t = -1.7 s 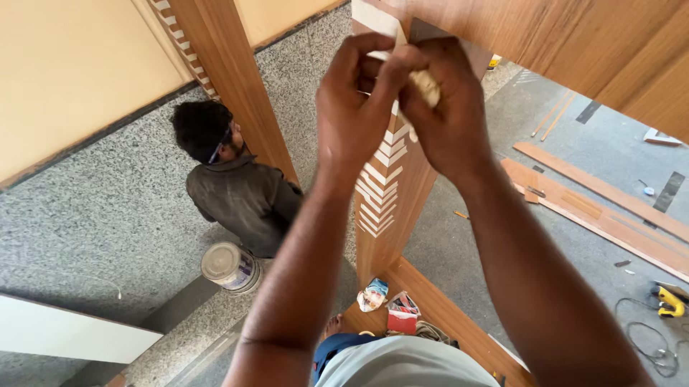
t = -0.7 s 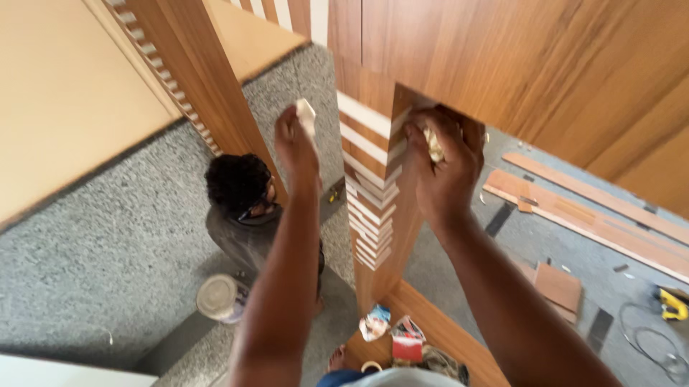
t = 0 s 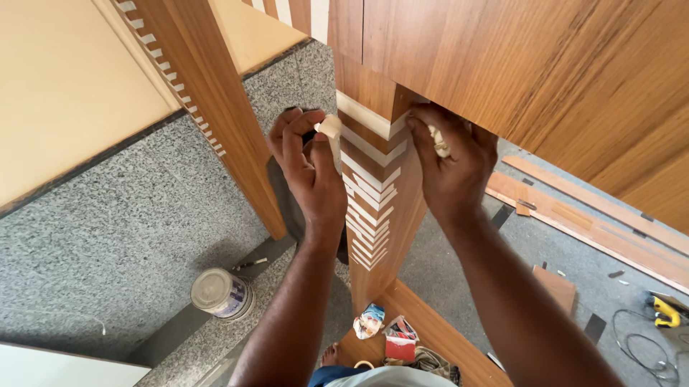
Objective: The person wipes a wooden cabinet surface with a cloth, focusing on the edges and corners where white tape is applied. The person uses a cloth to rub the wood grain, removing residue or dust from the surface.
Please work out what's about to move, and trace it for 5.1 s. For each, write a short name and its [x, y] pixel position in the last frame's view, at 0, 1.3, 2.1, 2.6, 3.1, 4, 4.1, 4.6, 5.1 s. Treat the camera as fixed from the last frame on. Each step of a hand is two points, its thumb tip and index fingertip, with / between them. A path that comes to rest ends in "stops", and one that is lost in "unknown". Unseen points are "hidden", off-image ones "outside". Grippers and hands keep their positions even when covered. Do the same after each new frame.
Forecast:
crumpled wad of masking tape: [438, 141] [423, 197] [433, 168] [424, 178] [426, 181] [426, 178] [426, 176] [435, 156] [441, 161]
white masking tape strips: [328, 127] [367, 132] [318, 127] [362, 161] [376, 144] [373, 154] [376, 154] [388, 129] [336, 128]
left hand: [315, 137]/[321, 119] [364, 141]/[363, 147] [287, 116]/[288, 101] [379, 146]/[369, 136] [381, 116]/[388, 121] [391, 132]/[387, 112] [390, 135]/[383, 116] [405, 130]/[390, 106] [352, 106]/[347, 96]
right hand: [411, 124]/[417, 115] [391, 187]/[390, 176] [407, 156]/[410, 151] [408, 155]/[407, 150] [410, 157]/[411, 154] [416, 152]/[412, 149] [412, 151]/[411, 147] [413, 143]/[413, 133] [419, 145]/[419, 139]

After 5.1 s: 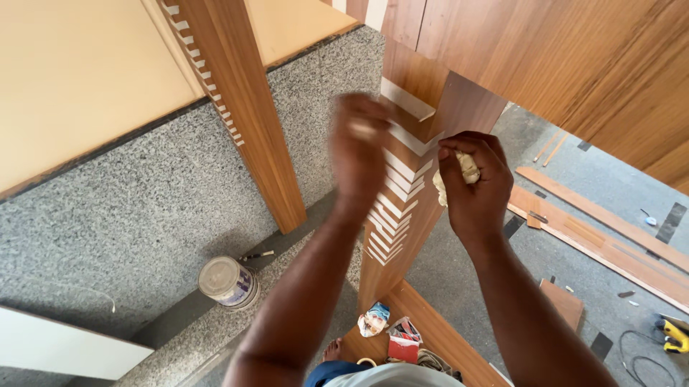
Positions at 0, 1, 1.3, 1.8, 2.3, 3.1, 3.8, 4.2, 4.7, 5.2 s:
crumpled wad of masking tape: [465, 169] [483, 177] [460, 171] [459, 171] [459, 175] [450, 178] [438, 189] [437, 209] [446, 190] [441, 186]
white masking tape strips: [364, 129] [279, 111] [307, 151] [342, 185] [345, 182] [360, 188] [361, 188] [351, 139] [336, 166] [344, 186]
left hand: [381, 108]/[377, 99] [279, 120]/[285, 115] [307, 157]/[307, 146] [331, 160]/[346, 177] [335, 162]/[350, 175] [348, 166]/[364, 184] [375, 160]/[378, 153] [333, 153]/[337, 151] [322, 161]/[333, 147] [355, 168]/[359, 171]
right hand: [444, 151]/[445, 145] [457, 164]/[480, 135] [437, 158]/[448, 137] [441, 152]/[444, 139] [440, 156]/[446, 143] [432, 161]/[433, 151] [416, 188]/[419, 181] [406, 202]/[408, 189] [428, 177]/[432, 166] [425, 170]/[427, 165]

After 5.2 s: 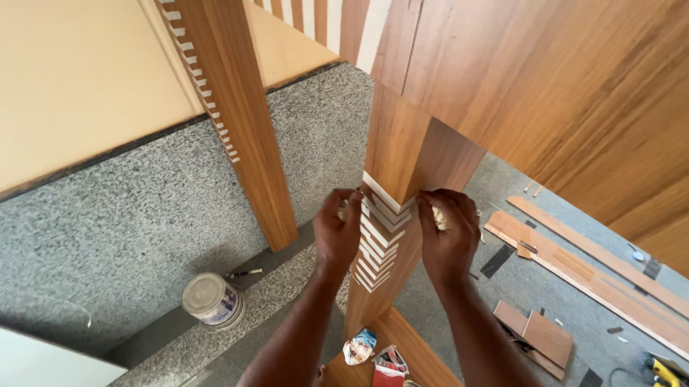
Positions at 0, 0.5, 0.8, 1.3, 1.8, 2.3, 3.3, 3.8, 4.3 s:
crumpled wad of masking tape: [438, 218] [428, 232] [435, 209] [409, 235] [429, 246] [427, 247] [416, 265] [438, 278] [430, 285]
white masking tape strips: [342, 212] [365, 225] [362, 231] [374, 222] [347, 176] [346, 196] [372, 228] [368, 253] [347, 218]
left hand: [353, 196]/[358, 197] [382, 210]/[381, 209] [379, 215]/[381, 218] [392, 211]/[386, 211] [327, 173]/[326, 177] [328, 194]/[340, 192] [387, 217]/[383, 209] [377, 241]/[373, 226] [358, 211]/[354, 211]
right hand: [423, 202]/[425, 196] [409, 224]/[416, 216] [419, 196]/[423, 191] [395, 235]/[397, 213] [408, 235]/[408, 226] [410, 233]/[408, 227] [413, 233]/[411, 224] [434, 230]/[423, 232] [420, 242]/[414, 245]

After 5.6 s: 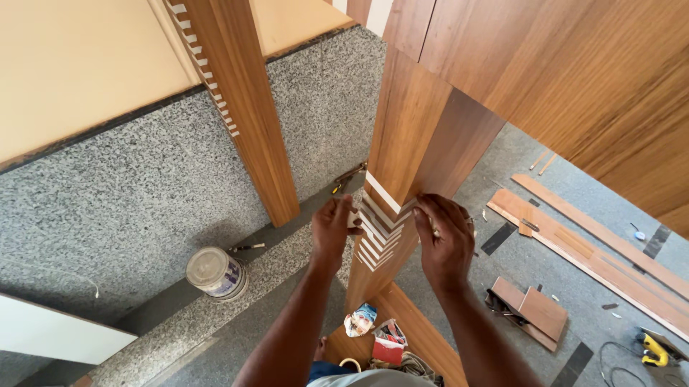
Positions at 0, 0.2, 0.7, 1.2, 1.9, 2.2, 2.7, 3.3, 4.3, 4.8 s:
crumpled wad of masking tape: [435, 231] [429, 232] [430, 210] [404, 245] [417, 264] [409, 270] [411, 264] [414, 290] [405, 286] [406, 282]
white masking tape strips: [352, 218] [360, 219] [362, 227] [349, 225] [335, 223] [343, 235] [356, 242] hidden [327, 213] [343, 219]
left hand: [348, 199]/[355, 211] [363, 208]/[357, 202] [364, 212]/[364, 210] [389, 207]/[388, 207] [329, 203]/[331, 203] [338, 223]/[346, 220] [348, 226]/[362, 230] [357, 220]/[352, 222] [333, 228]/[335, 221] [358, 232]/[356, 230]
right hand: [418, 210]/[422, 198] [409, 218]/[411, 211] [418, 199]/[422, 194] [392, 247]/[389, 234] [417, 224]/[416, 217] [409, 227]/[407, 223] [412, 228]/[409, 228] [398, 264]/[392, 259] [403, 248]/[401, 243] [406, 240]/[404, 237]

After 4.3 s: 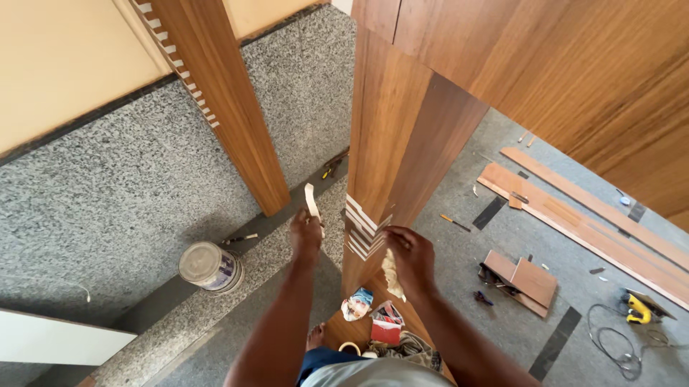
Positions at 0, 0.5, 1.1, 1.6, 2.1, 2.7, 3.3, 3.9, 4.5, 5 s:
crumpled wad of masking tape: [393, 273] [394, 268] [396, 263] [392, 283] [402, 267] [399, 288] [390, 302] [393, 298] [410, 287] [405, 292]
white masking tape strips: [311, 201] [327, 208] [346, 215] [370, 226] [315, 192] [380, 246] hidden hidden hidden hidden
left hand: [318, 216]/[320, 209] [343, 220]/[341, 219] [360, 222]/[361, 223] [376, 235]/[370, 228] [315, 195]/[305, 186] [379, 256]/[362, 215] [360, 228]/[361, 219] [351, 199]/[351, 196] [337, 184]/[333, 180] [366, 239]/[362, 224]
right hand: [389, 235]/[387, 229] [392, 226]/[390, 222] [399, 223]/[396, 221] [380, 258]/[379, 250] [401, 228]/[400, 224] [387, 246]/[386, 233] [370, 260]/[366, 265] [381, 256]/[376, 263] [416, 239]/[401, 239] [402, 243]/[390, 248]

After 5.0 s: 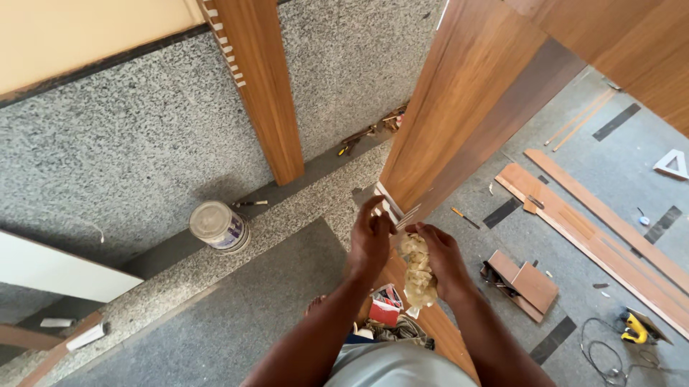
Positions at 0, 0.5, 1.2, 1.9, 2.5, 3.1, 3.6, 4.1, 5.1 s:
crumpled wad of masking tape: [418, 273] [420, 262] [435, 224] [428, 221] [403, 271] [415, 280] [420, 283] [413, 286] [422, 294]
short white masking tape strip: hidden hidden [401, 225] [401, 225] [389, 229] [342, 197] [372, 223] [399, 261] hidden
left hand: [385, 217]/[382, 201] [389, 224]/[394, 222] [388, 230]/[392, 229] [377, 236]/[382, 237] [383, 216]/[385, 214] [323, 198]/[339, 198] [369, 222]/[373, 228] [398, 260]/[380, 238] [384, 232]/[382, 209]
right hand: [421, 225]/[407, 229] [429, 221]/[435, 202] [424, 216]/[430, 210] [420, 212]/[423, 207] [395, 256]/[391, 245] [407, 252]/[405, 246] [417, 247]/[411, 241] [392, 270]/[394, 254] [415, 249]/[411, 257]

